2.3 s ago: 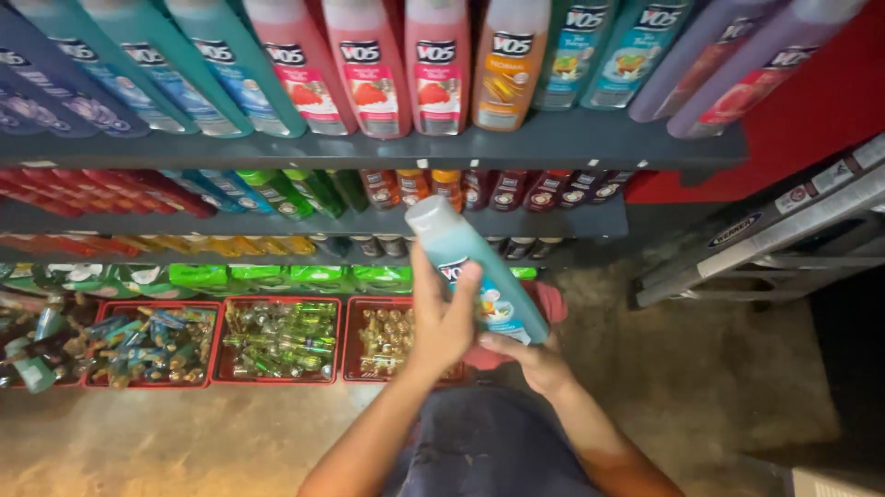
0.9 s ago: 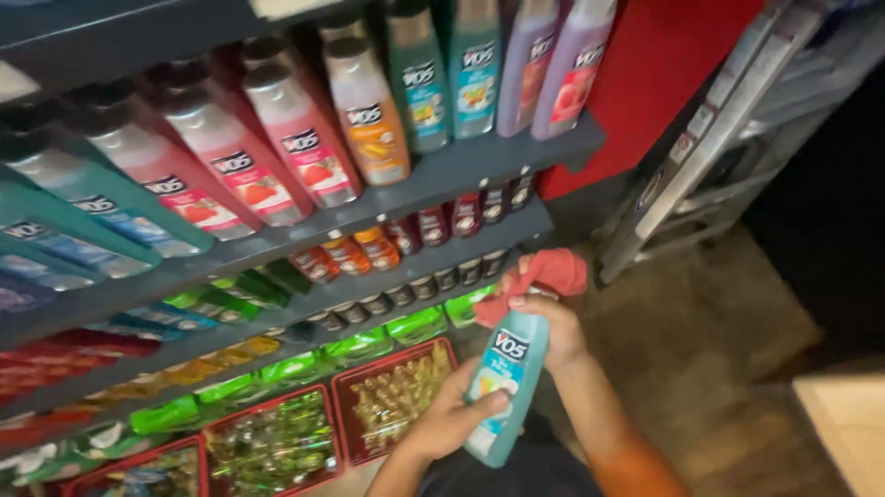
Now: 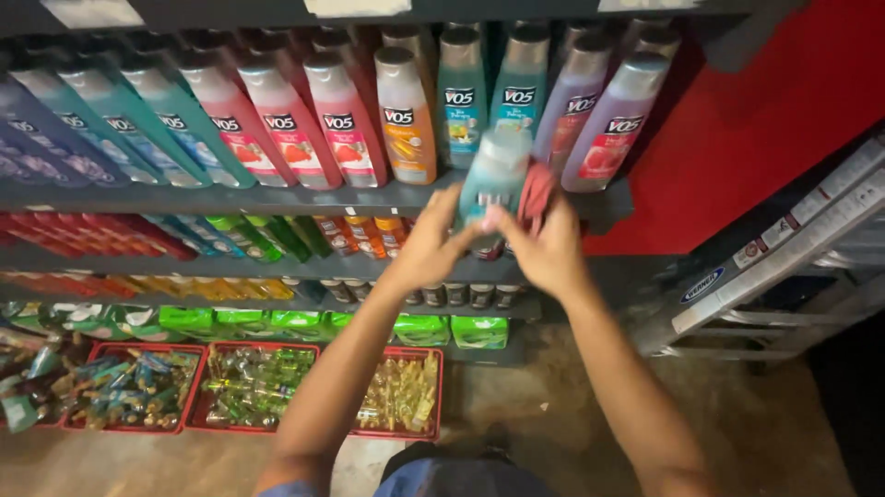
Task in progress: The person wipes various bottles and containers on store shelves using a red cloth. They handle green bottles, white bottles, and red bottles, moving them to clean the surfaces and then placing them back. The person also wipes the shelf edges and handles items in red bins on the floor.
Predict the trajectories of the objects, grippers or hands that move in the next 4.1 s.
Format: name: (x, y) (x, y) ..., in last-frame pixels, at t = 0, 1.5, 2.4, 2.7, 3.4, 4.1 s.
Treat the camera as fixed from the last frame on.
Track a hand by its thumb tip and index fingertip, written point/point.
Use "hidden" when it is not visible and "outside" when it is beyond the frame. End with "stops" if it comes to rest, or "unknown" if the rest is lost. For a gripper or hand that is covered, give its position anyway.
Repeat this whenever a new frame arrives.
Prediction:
teal VO5 shampoo bottle: (494, 182) (443, 133) (435, 126) stops
red cloth: (536, 196) (483, 180) (497, 283) (488, 264) (487, 375) (430, 428)
dark red bottle with red cap: (480, 227) (480, 227) (480, 227) (488, 233) (460, 333) (353, 467)
left hand: (489, 229)/(481, 192) (448, 204)/(427, 168) (430, 321)/(435, 300) (403, 347)/(404, 327) (464, 355)/(444, 320) (404, 453)/(383, 444)
right hand: (488, 209)/(512, 180) (454, 200)/(482, 186) (512, 258)/(514, 254) (485, 240)/(502, 226) (465, 357)/(462, 346) (432, 421)/(441, 393)

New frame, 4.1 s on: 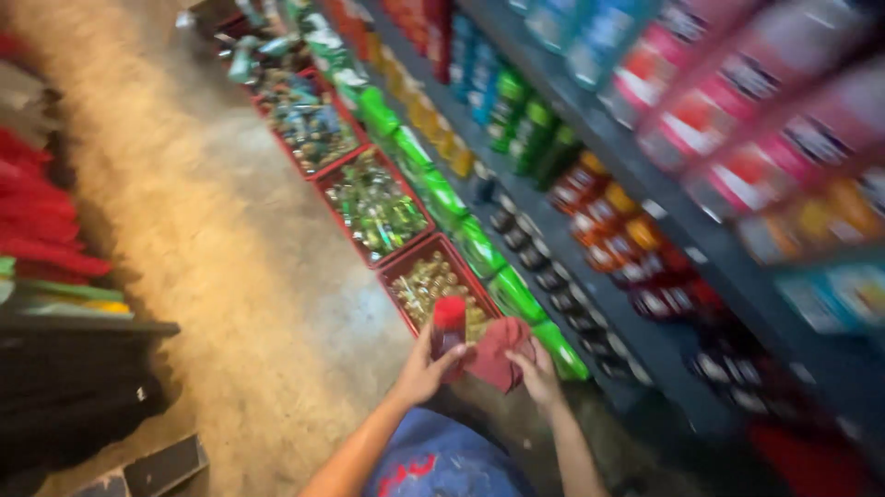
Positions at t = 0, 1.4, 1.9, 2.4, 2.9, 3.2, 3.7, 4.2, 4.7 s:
red cloth: (498, 353) (403, 293) stops
dark red bottle with red cap: (448, 333) (386, 303) (397, 287) (365, 294) stops
dark red bottle with red cap: (653, 273) (653, 273) (653, 273) (653, 273) (653, 273) (573, 266) (591, 289) (477, 326) (342, 313)
dark red bottle with red cap: (673, 302) (673, 302) (673, 302) (673, 302) (673, 302) (673, 302) (628, 321) (517, 354) (389, 321)
left hand: (470, 352)/(458, 325) (404, 314)/(397, 309) (403, 299)/(390, 287) (393, 337)/(391, 332) (491, 321)/(493, 300) (563, 296)/(572, 260) (569, 307)/(589, 284) (469, 339)/(478, 306) (357, 322)/(343, 304)
right hand: (501, 349)/(520, 334) (459, 341)/(462, 338) (447, 382)/(450, 382) (428, 357)/(433, 354) (507, 335)/(533, 337) (575, 321)/(630, 325) (592, 317)/(630, 318) (481, 346)/(518, 336) (384, 336)/(388, 311)

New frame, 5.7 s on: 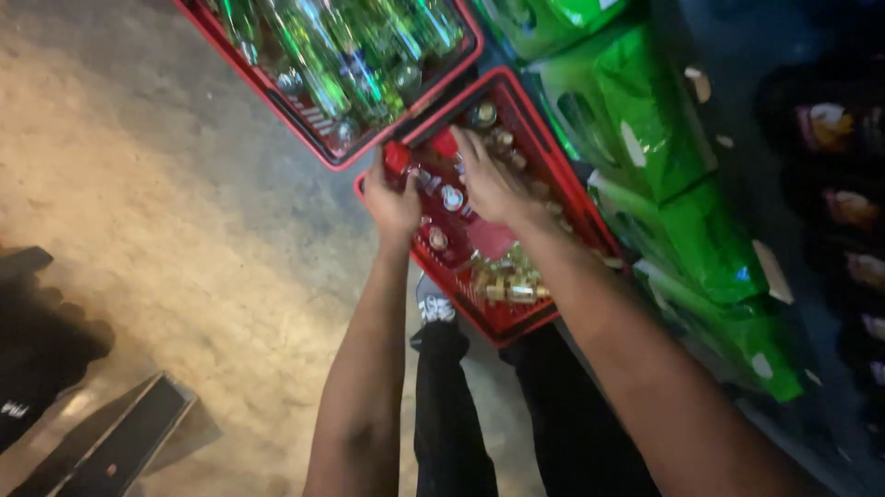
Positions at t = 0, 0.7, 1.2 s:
dark red bottle with red cap: (431, 181) (353, 142) (353, 142)
dark red bottle with red cap: (459, 157) (411, 124) (411, 124)
left hand: (418, 171)/(382, 147) (489, 263)/(479, 211) unknown
right hand: (465, 181)/(453, 131) (538, 304)/(611, 212) unknown

